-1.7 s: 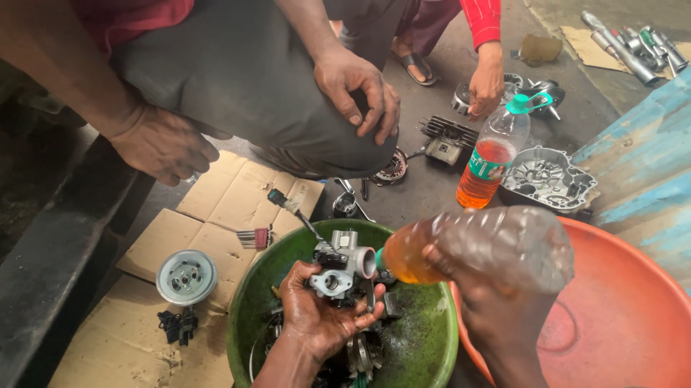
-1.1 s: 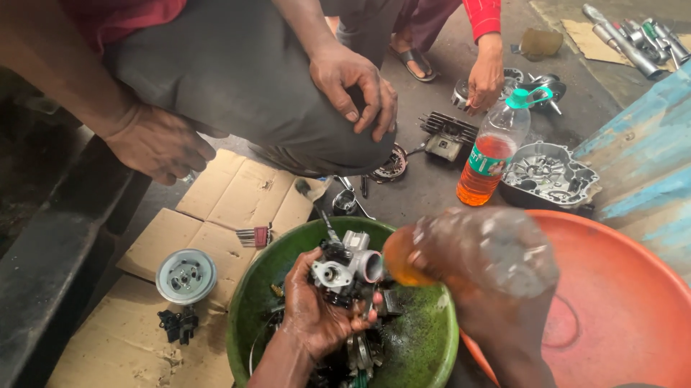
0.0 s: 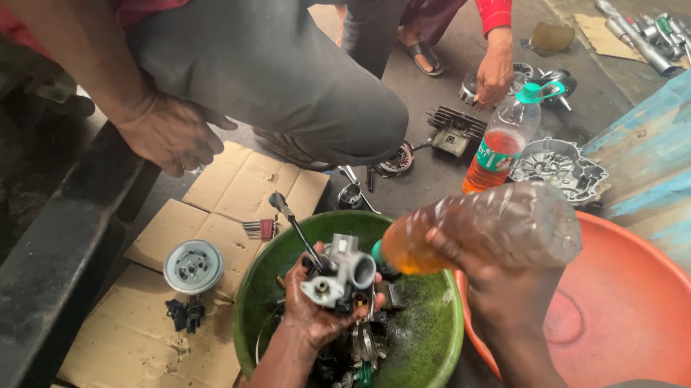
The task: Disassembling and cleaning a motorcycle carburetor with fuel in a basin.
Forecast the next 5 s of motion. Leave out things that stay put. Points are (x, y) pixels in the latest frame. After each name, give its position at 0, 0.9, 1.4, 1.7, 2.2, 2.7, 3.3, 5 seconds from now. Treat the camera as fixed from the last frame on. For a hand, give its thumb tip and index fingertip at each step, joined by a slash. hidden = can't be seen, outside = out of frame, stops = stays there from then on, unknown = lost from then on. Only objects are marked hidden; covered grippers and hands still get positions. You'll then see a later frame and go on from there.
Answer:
small plastic fuel bottle with green cap: (480, 230) (496, 239) (489, 233) (485, 235) (484, 228) (494, 225) (486, 226) (372, 191)
silver carburetor with black cable: (339, 276) (346, 301) (349, 299) (352, 303) (345, 276) (321, 268) (318, 252) (152, 337)
left hand: (317, 247)/(367, 259) (337, 269)/(363, 263) (343, 269)/(362, 261) (342, 279)/(367, 265) (336, 251)/(358, 244) (301, 240)/(331, 238) (313, 234)/(319, 231) (104, 298)/(77, 306)
right hand: (437, 243)/(466, 219) (448, 256)/(467, 233) (445, 246)/(488, 208) (440, 245)/(472, 219) (449, 231)/(481, 201) (509, 209)/(491, 203) (509, 207)/(480, 205) (386, 185)/(364, 190)

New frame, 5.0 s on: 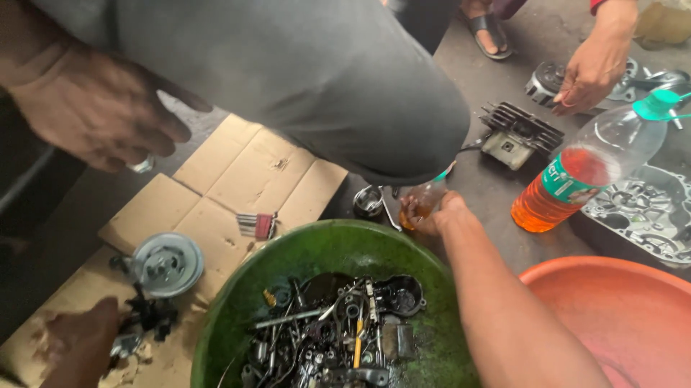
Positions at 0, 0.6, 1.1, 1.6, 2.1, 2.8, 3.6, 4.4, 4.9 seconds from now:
small plastic fuel bottle with green cap: (423, 200) (434, 190) stops
grimy metal intake manifold with flange: (356, 377) (356, 377) (369, 384) (309, 318) (293, 289) (307, 292) (322, 271) (333, 284) (335, 291)
small wire scrubbing brush: (399, 341) (399, 341) (409, 331) (398, 327) (388, 290) (373, 294) (356, 298) (356, 308) (366, 315)
left hand: (55, 297)/(20, 303) (317, 310)/(302, 286) outside/(360, 385) (275, 359)/(293, 341) (206, 326)/(254, 287) (228, 290)/(272, 276) (297, 292)/(267, 277) (251, 281)/(290, 276) (282, 294)/(295, 289)
right hand: (442, 192)/(410, 196) (462, 228)/(448, 247) (402, 338)/(406, 342) (376, 359)/(412, 344) (359, 310)/(383, 311) (335, 292)/(338, 281) (312, 311)/(336, 298) (321, 313)/(320, 312) (331, 322)/(356, 315)

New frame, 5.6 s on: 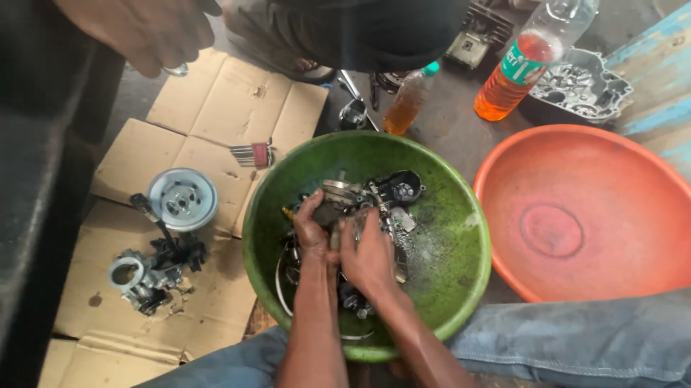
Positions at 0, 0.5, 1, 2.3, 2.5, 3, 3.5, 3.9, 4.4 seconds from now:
grimy metal intake manifold with flange: (337, 205) (340, 206) (325, 204) (298, 188) (300, 180) (320, 182) (334, 185) (333, 186) (342, 186)
small wire scrubbing brush: (354, 228) (372, 210) (361, 206) hidden hidden (336, 192) (348, 207) (364, 211) (369, 206)
left hand: (319, 193)/(325, 189) (317, 195)/(322, 194) (302, 196)/(312, 191) (269, 180)/(279, 180) (271, 172)/(283, 171) (285, 173)/(302, 169) (303, 173)/(319, 170) (304, 184)/(314, 179) (312, 188)/(321, 189)
right hand: (349, 218)/(365, 210) (358, 210)/(370, 205) (349, 201)/(359, 203) (332, 180)/(329, 170) (335, 184)/(333, 174) (348, 207)/(330, 193) (352, 220)/(338, 204) (357, 204)/(374, 202) (354, 209)/(373, 204)

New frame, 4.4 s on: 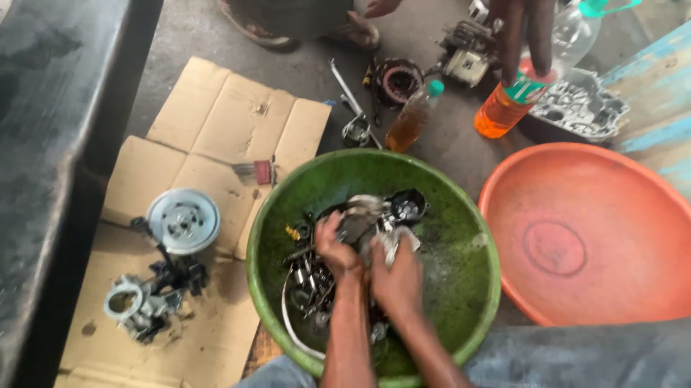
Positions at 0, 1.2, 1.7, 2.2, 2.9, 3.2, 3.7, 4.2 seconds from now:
grimy metal intake manifold with flange: (360, 220) (350, 225) (358, 217) (356, 223) (360, 222) (352, 229) (326, 210) (333, 213)
small wire scrubbing brush: (391, 244) (388, 247) (385, 245) (387, 244) (392, 233) (393, 231) (371, 183) (383, 206)
left hand: (329, 222)/(337, 222) (322, 236)/(329, 229) (327, 232)/(336, 230) (329, 231)/(336, 227) (330, 230)/(340, 227) (323, 230)/(337, 222) (292, 209)/(321, 201) (300, 213)/(325, 200)
right hand: (375, 247)/(393, 241) (377, 244)/(390, 239) (377, 246)/(394, 235) (383, 242)/(401, 231) (384, 236)/(394, 233) (394, 220)/(407, 214) (350, 192)/(354, 186) (379, 203)/(386, 203)

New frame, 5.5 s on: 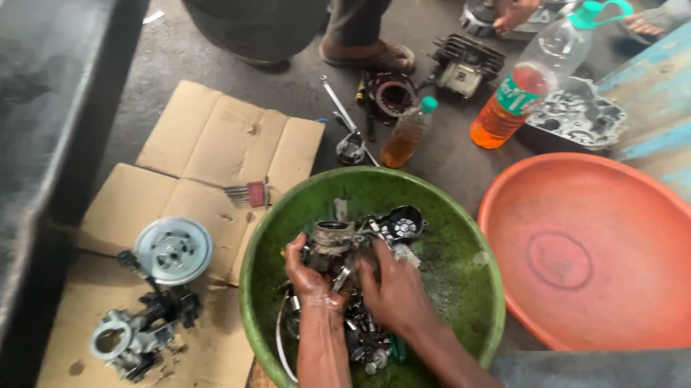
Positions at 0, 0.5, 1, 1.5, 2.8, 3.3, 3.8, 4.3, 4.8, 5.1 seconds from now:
grimy metal intake manifold with flange: (331, 246) (328, 246) (303, 246) (307, 244) (312, 243) (320, 240) (324, 240) (324, 240) (325, 242) (326, 245)
small wire scrubbing brush: (368, 259) (431, 255) hidden hidden (399, 331) stops
left hand: (301, 235)/(334, 228) (295, 232)/(333, 226) (267, 234)/(298, 225) (267, 232)/(302, 225) (274, 233)/(312, 226) (281, 229)/(317, 222) (287, 229)/(325, 224) stops
right hand: (364, 262)/(368, 251) (428, 244)/(440, 239) (424, 257)/(424, 253) (414, 265)/(418, 258) (435, 270)/(439, 270) (415, 285)/(421, 291) (423, 308)/(427, 295) (414, 307)/(421, 294) (407, 322)/(422, 287) (432, 308)/(426, 292)

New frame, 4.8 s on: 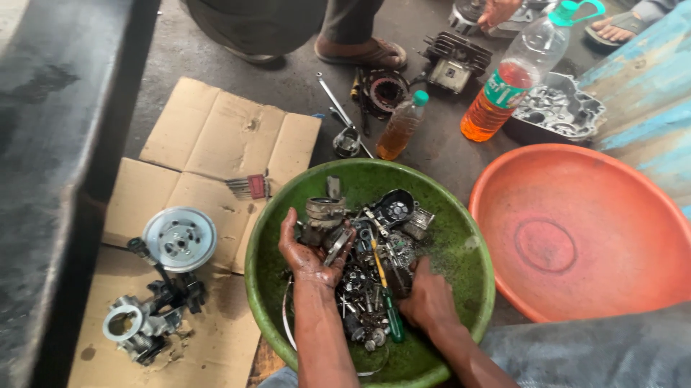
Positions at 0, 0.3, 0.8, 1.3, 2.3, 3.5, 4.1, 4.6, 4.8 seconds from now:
grimy metal intake manifold with flange: (326, 223) (327, 225) (336, 231) (339, 230) (337, 230) (354, 221) (366, 222) stops
thin dark metal blade: (422, 277) (423, 277) (418, 222) (390, 222) (390, 228) (402, 224) (389, 239) (389, 242) (405, 235)
left hand: (290, 211)/(324, 208) (291, 212)/(328, 208) (301, 211)/(337, 211) (305, 211)/(340, 211) (305, 210)/(337, 207) (322, 195)/(351, 202) (337, 195)/(351, 197) (341, 194)/(346, 188) (341, 193)/(347, 188)
right hand: (402, 299)/(416, 267) (426, 287)/(420, 272) (402, 236)/(400, 239) (372, 238)/(374, 243) (376, 241)/(376, 241) (389, 234)/(390, 227) (370, 250)/(371, 240) (380, 246)/(380, 237) (383, 246)/(382, 238)

